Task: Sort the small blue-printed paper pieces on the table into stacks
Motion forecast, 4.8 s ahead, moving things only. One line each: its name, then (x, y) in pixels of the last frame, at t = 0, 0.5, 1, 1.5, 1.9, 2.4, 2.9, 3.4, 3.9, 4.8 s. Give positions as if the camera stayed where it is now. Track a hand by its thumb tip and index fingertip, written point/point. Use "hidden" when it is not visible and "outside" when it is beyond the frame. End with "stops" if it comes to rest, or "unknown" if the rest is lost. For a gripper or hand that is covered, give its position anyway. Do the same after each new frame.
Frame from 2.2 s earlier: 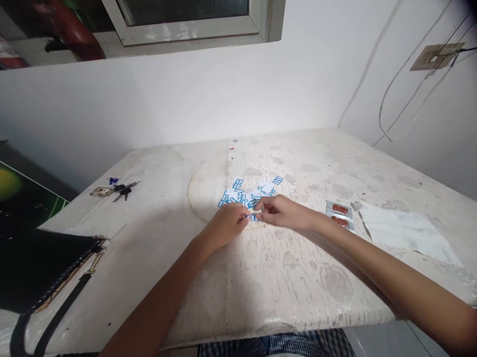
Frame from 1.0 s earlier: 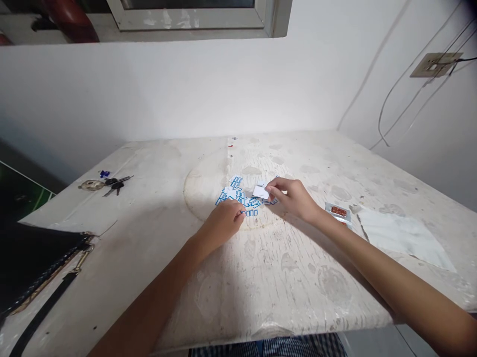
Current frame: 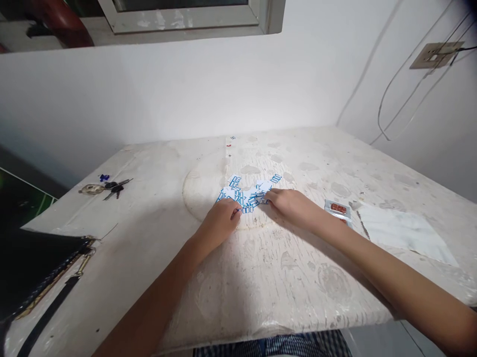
blue-printed paper piece: (262, 199) (252, 204) (259, 196) (249, 207) (249, 209) hidden hidden hidden hidden hidden
blue-printed paper piece: hidden hidden hidden hidden hidden hidden hidden (260, 188) (262, 184) (270, 181)
left hand: (238, 211)/(239, 218) (238, 211)/(239, 220) (239, 211)/(241, 220) (241, 211)/(245, 208) (242, 211)/(245, 215) (245, 210)/(241, 219) (245, 211)/(242, 221) (245, 212)/(243, 220) stops
right hand: (266, 205)/(267, 209) (257, 210)/(248, 204) (264, 196)/(261, 200) (258, 208)/(247, 209) (255, 212)/(244, 209) (255, 212)/(245, 212) (261, 189)/(260, 183) (270, 194)/(259, 184) (265, 190)/(260, 179) (276, 178)/(276, 185)

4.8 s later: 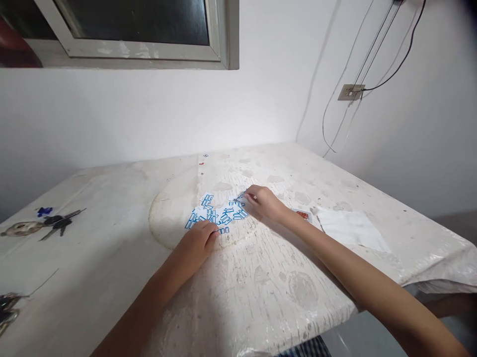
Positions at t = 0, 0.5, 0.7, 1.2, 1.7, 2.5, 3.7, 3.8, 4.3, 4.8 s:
blue-printed paper piece: (241, 199) (232, 214) (230, 218) (225, 232) (221, 232) stops
right hand: (246, 196)/(247, 202) (237, 212)/(237, 212) (235, 217)/(237, 217) (230, 233)/(233, 228) (229, 234)/(232, 234) (236, 237)/(234, 244) (232, 232)/(220, 228) (232, 232)/(220, 229) (230, 230)/(228, 233) (232, 230)/(226, 234)

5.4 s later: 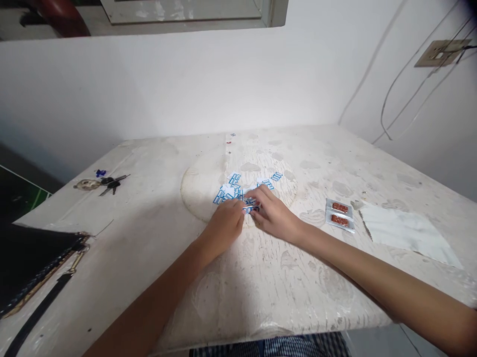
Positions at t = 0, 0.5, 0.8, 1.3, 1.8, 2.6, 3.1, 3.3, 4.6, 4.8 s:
blue-printed paper piece: hidden hidden hidden hidden (257, 186) (266, 187) (268, 184) (269, 187) (249, 209) (249, 208)
right hand: (258, 210)/(246, 204) (259, 200)/(255, 200) (264, 197)/(259, 185) (259, 197)/(257, 190) (262, 194)/(256, 189) (268, 183)/(267, 182) (269, 193)/(264, 181) (270, 189)/(267, 188) (248, 212)/(260, 211) (246, 210)/(259, 210)

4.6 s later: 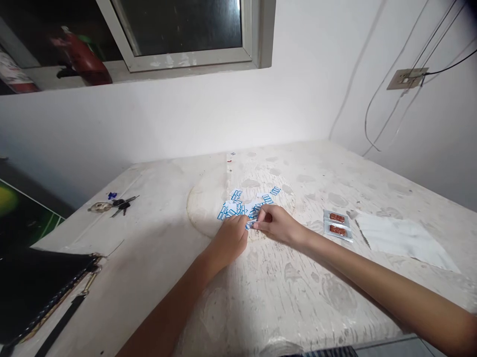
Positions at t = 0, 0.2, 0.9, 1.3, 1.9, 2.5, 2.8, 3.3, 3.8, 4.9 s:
blue-printed paper piece: hidden hidden hidden hidden (267, 202) (269, 202) (267, 202) (273, 201) (277, 207) (257, 221)
right hand: (251, 225)/(262, 225) (250, 224)/(261, 224) (254, 223)/(251, 213) (269, 202)/(269, 195) (263, 208)/(266, 203) (266, 207)/(265, 198) (266, 202)/(267, 205) (277, 202)/(272, 199) (276, 200)/(273, 200) (255, 224)/(267, 220)

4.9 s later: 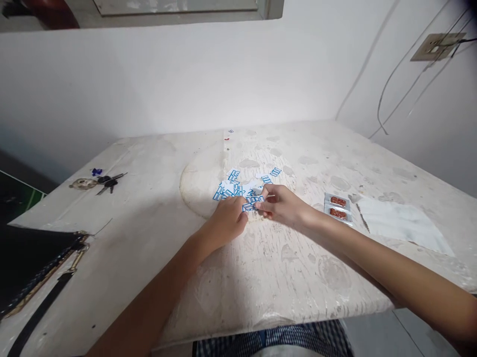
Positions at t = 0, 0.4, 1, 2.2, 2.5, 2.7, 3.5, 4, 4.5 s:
blue-printed paper piece: (255, 202) (255, 206) (264, 198) (254, 204) (254, 204) (254, 204) hidden hidden hidden
right hand: (253, 206)/(265, 202) (254, 211)/(266, 209) (275, 201)/(283, 205) (260, 208)/(259, 210) (258, 209)/(262, 211) (258, 211)/(259, 208) (263, 180)/(264, 177) (266, 184)/(260, 177) (271, 179)/(266, 164)

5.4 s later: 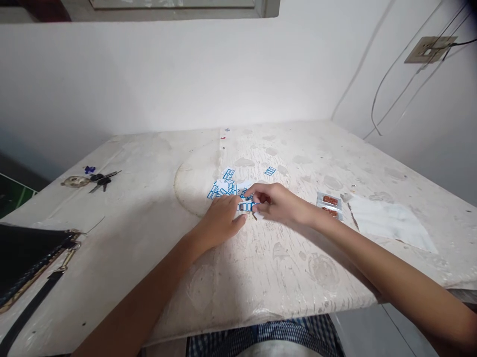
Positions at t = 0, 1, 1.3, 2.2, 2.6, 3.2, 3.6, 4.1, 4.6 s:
blue-printed paper piece: (247, 205) (256, 204) (253, 195) (249, 196) (256, 196) (253, 194) (244, 205) stops
left hand: (244, 215)/(239, 214) (240, 208)/(240, 214) (241, 208)/(240, 213) (235, 208)/(236, 213) (236, 208)/(236, 215) (238, 208)/(240, 211) stops
right hand: (256, 207)/(247, 202) (258, 202)/(253, 200) (262, 199)/(257, 203) (252, 201)/(242, 192) (257, 194)/(249, 182) (260, 196)/(253, 191) (250, 206)/(248, 204) (253, 208)/(242, 200) (250, 210)/(251, 210)

